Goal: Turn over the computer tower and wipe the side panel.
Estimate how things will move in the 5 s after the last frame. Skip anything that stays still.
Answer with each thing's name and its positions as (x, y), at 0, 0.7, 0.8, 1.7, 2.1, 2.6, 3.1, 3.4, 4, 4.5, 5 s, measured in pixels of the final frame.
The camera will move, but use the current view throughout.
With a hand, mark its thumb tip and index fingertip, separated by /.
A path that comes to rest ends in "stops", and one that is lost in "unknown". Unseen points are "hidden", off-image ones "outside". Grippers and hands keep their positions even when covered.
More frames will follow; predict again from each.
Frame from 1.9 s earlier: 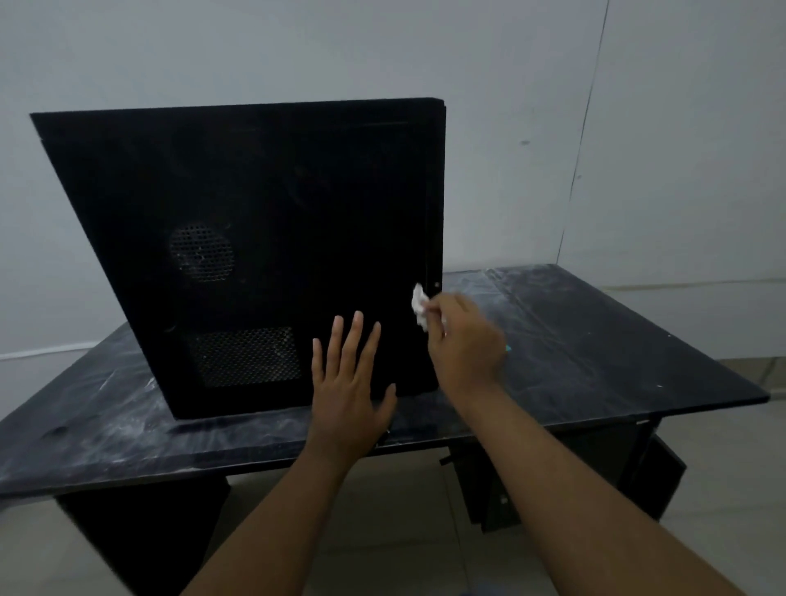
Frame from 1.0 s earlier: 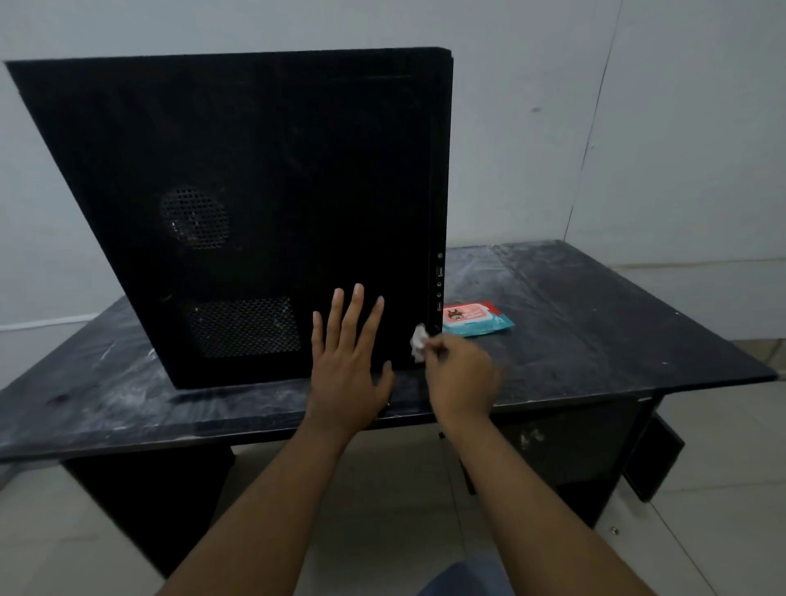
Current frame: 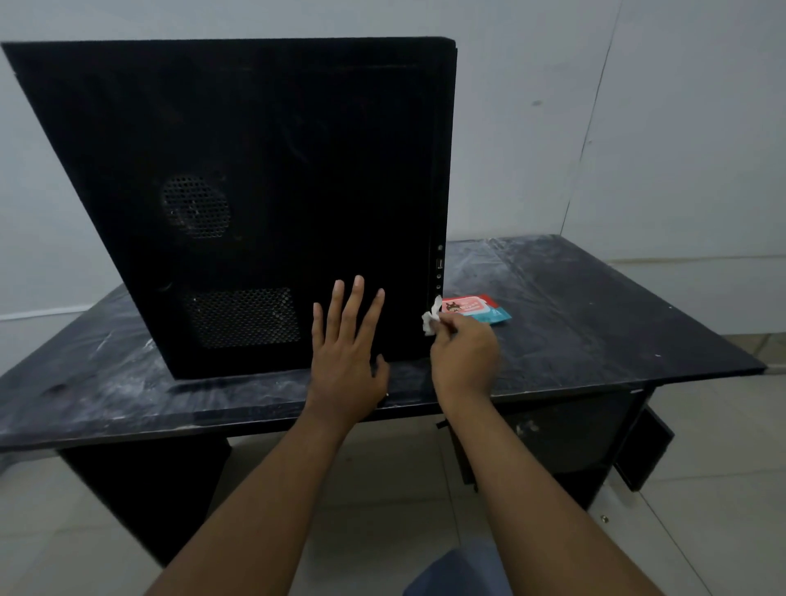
crumpled white wet wipe: (432, 317) (431, 315) (433, 302) (439, 230) (443, 121) (432, 40) (359, 43) (310, 46) (367, 53) (292, 45) (279, 38)
left hand: (378, 355)/(372, 289) (376, 355)/(373, 290) (375, 354)/(372, 289) (339, 150)/(302, 47) (342, 147)/(280, 34) (334, 151)/(283, 35) (334, 141)/(282, 38) (322, 142)/(281, 39) (323, 121)/(284, 34) (272, 45)/(292, 35) (255, 20)/(264, 8)
right hand: (440, 319)/(444, 314) (434, 322)/(439, 320) (434, 301)/(439, 300) (447, 224)/(445, 228) (454, 111)/(451, 117) (437, 42)/(438, 43) (364, 44)/(367, 45) (308, 40)/(320, 48) (364, 45)/(376, 49) (285, 41)/outside (295, 75)/outside

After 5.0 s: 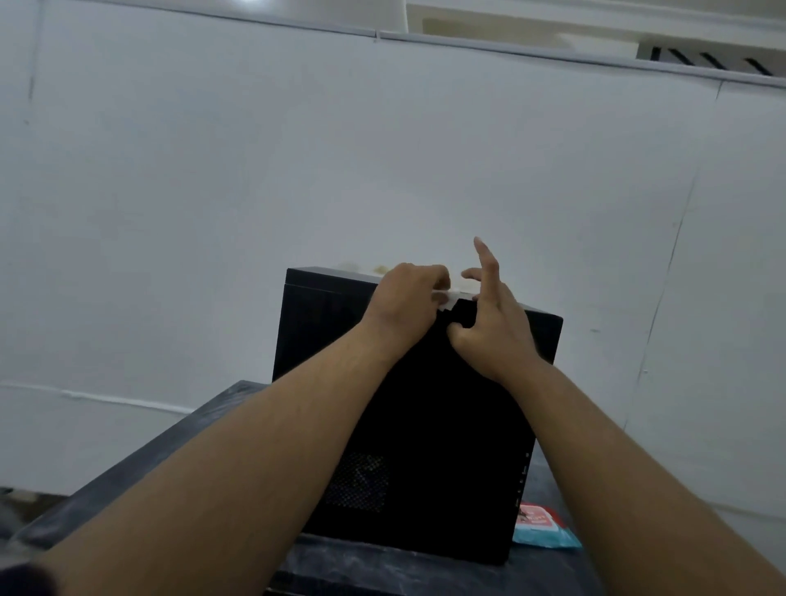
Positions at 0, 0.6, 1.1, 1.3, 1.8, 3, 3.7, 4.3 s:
crumpled white wet wipe: (450, 299) (317, 276) (290, 283) (282, 331) (282, 353) (255, 513) (271, 425) (392, 423)
left hand: (439, 287)/(445, 281) (311, 270)/(312, 286) (286, 280)/(285, 309) (278, 332)/(285, 344) (276, 352)/(277, 349) (256, 528)/(252, 513) (277, 419)/(283, 422) (395, 421)/(395, 414)
right hand: (458, 325)/(477, 242) (329, 333)/(353, 277) (319, 347)/(351, 280) (319, 350)/(348, 279) (318, 355)/(348, 279) (321, 357)/(349, 281) (342, 359)/(365, 278) (482, 374)/(550, 363)

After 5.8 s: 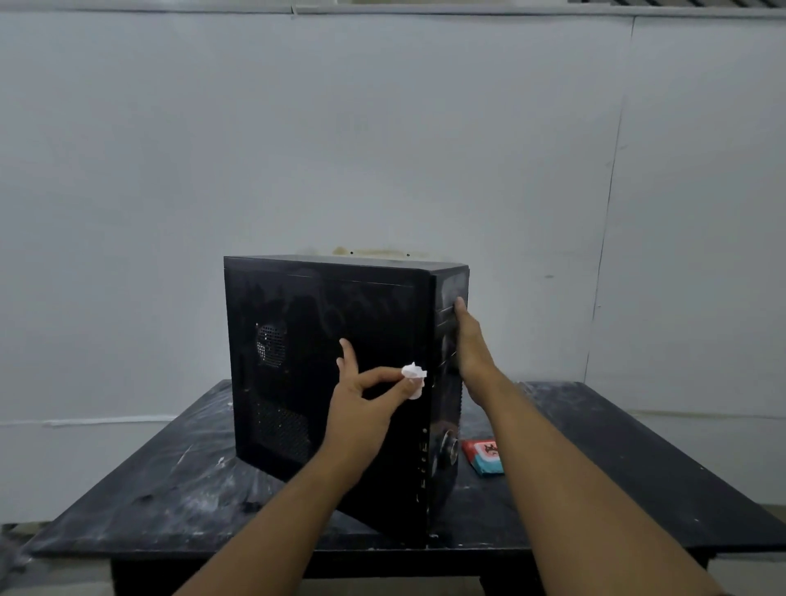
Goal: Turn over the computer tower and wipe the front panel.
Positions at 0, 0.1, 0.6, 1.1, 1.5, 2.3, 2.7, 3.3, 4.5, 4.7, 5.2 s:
black computer tower: (354, 383) (354, 386) (373, 400) (396, 401) (396, 401) (375, 405) stops
crumpled white wet wipe: (414, 379) (411, 384) (372, 373) (344, 336) (381, 346) (344, 317) (363, 284) (326, 293) (332, 319) (342, 278) (355, 302)
left hand: (420, 376)/(417, 372) (414, 382)/(414, 376) (373, 369)/(373, 368) (341, 335)/(348, 335) (381, 346)/(388, 347) (347, 315)/(341, 310) (324, 299)/(313, 249) (335, 338)/(325, 268) (313, 336)/(328, 272) (318, 342)/(332, 275) (327, 342)/(331, 274)
right hand: (459, 299)/(448, 318) (458, 300)/(445, 323) (471, 321)/(463, 331) (451, 335)/(462, 333) (446, 328)/(452, 326) (339, 338)/(349, 300) (369, 286)/(370, 270) (331, 279)/(333, 284) (335, 299)/(342, 309) (356, 265)/(357, 270) (361, 290)/(363, 297)

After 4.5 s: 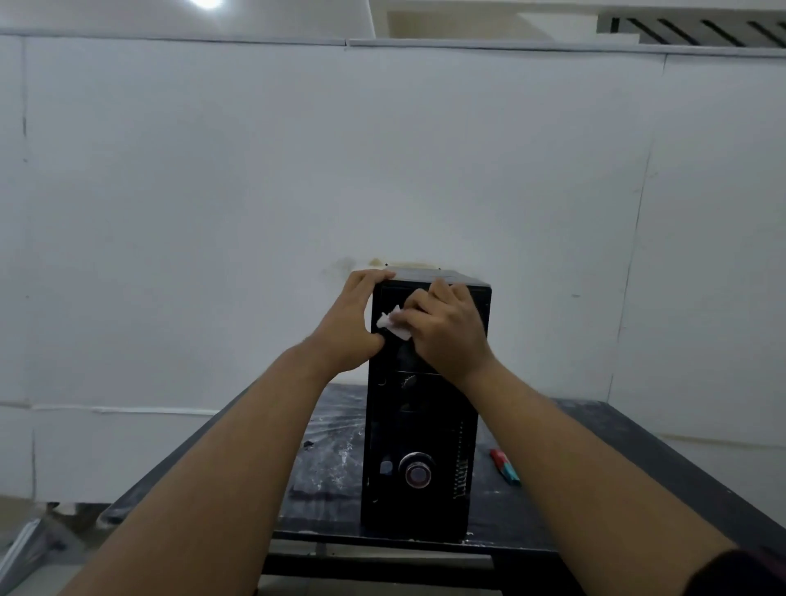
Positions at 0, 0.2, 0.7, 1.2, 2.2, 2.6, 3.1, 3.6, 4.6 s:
crumpled white wet wipe: (394, 323) (405, 288) (416, 309) (427, 325) (458, 333) (469, 297) (470, 294) (484, 303) (483, 289)
left hand: (376, 337)/(392, 282) (381, 343)/(395, 285) (388, 343)/(395, 284) (418, 343)/(406, 276) (427, 349)/(409, 278) (428, 349)/(410, 279) (427, 349)/(410, 279) (419, 346)/(409, 279) (418, 345)/(410, 279)
right hand: (399, 306)/(403, 315) (419, 277)/(418, 282) (423, 299)/(423, 306) (432, 314)/(432, 321) (468, 325)/(466, 327) (485, 300)/(478, 298) (490, 296)/(483, 299) (488, 303)/(489, 310) (494, 285)/(487, 279)

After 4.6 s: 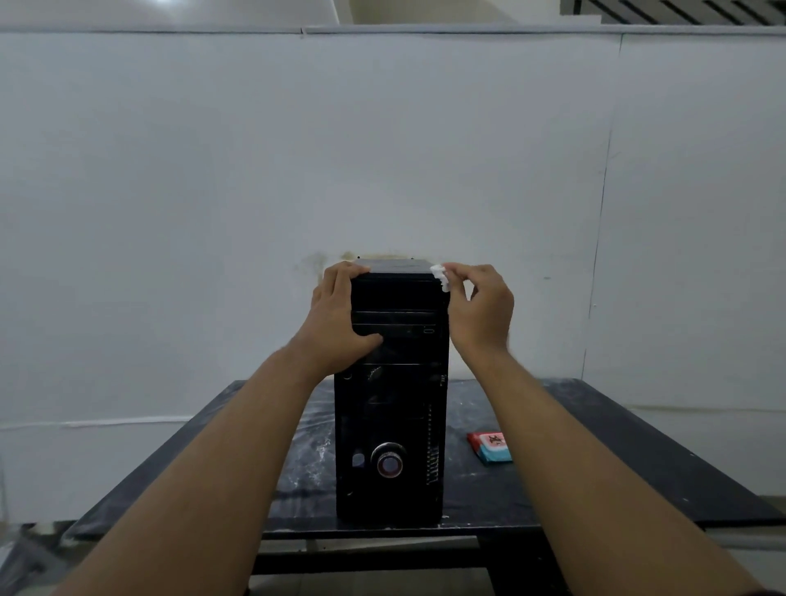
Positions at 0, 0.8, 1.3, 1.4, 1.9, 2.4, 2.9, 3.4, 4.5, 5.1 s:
crumpled white wet wipe: (441, 276) (391, 278) (419, 278) (399, 278) (354, 277) (344, 278) (362, 275) (351, 345) (374, 357) (378, 325)
left hand: (380, 336)/(367, 271) (376, 333)/(365, 273) (359, 329)/(351, 261) (355, 326)/(350, 260) (340, 300)/(355, 269) (324, 277)/(334, 281) (345, 274)/(352, 271) (340, 353)/(343, 348) (366, 352)/(369, 350) (372, 317)/(374, 316)
right hand: (451, 272)/(445, 266) (397, 272)/(394, 272) (432, 277)/(425, 277) (406, 275)/(401, 274) (355, 276)/(366, 250) (386, 300)/(387, 242) (387, 314)/(380, 267) (395, 328)/(382, 268) (419, 340)/(426, 272) (418, 338)/(424, 274)

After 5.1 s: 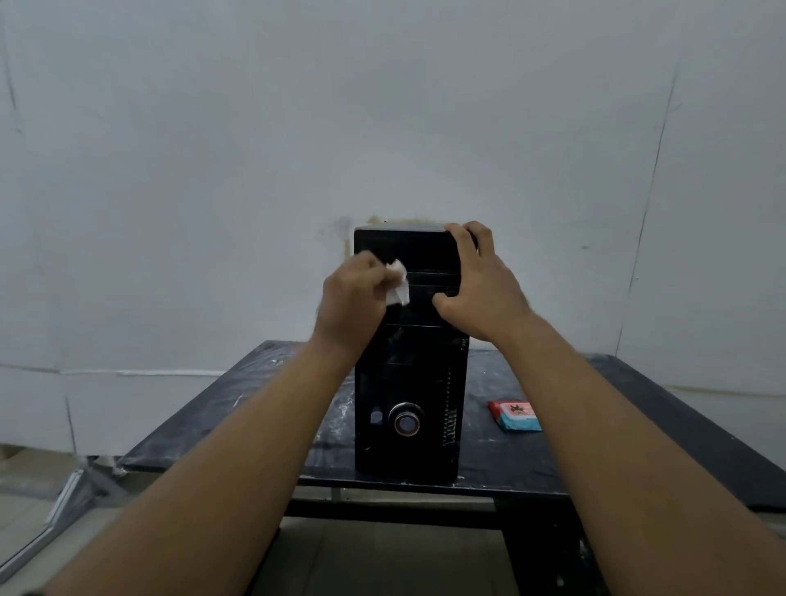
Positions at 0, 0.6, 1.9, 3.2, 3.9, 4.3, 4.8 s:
crumpled white wet wipe: (398, 284) (417, 286) (454, 348) (462, 343) (419, 315) (419, 335) (401, 375)
left hand: (392, 276)/(393, 276) (409, 280)/(410, 279) (438, 351)/(452, 345) (457, 345)/(456, 343) (419, 318)/(427, 309) (343, 311)/(353, 270) (362, 268)/(374, 223)
right hand: (438, 299)/(448, 232) (470, 278)/(453, 230) (483, 268)/(450, 232) (490, 289)/(448, 239) (428, 314)/(422, 291) (432, 330)/(436, 332) (415, 376)/(408, 371)

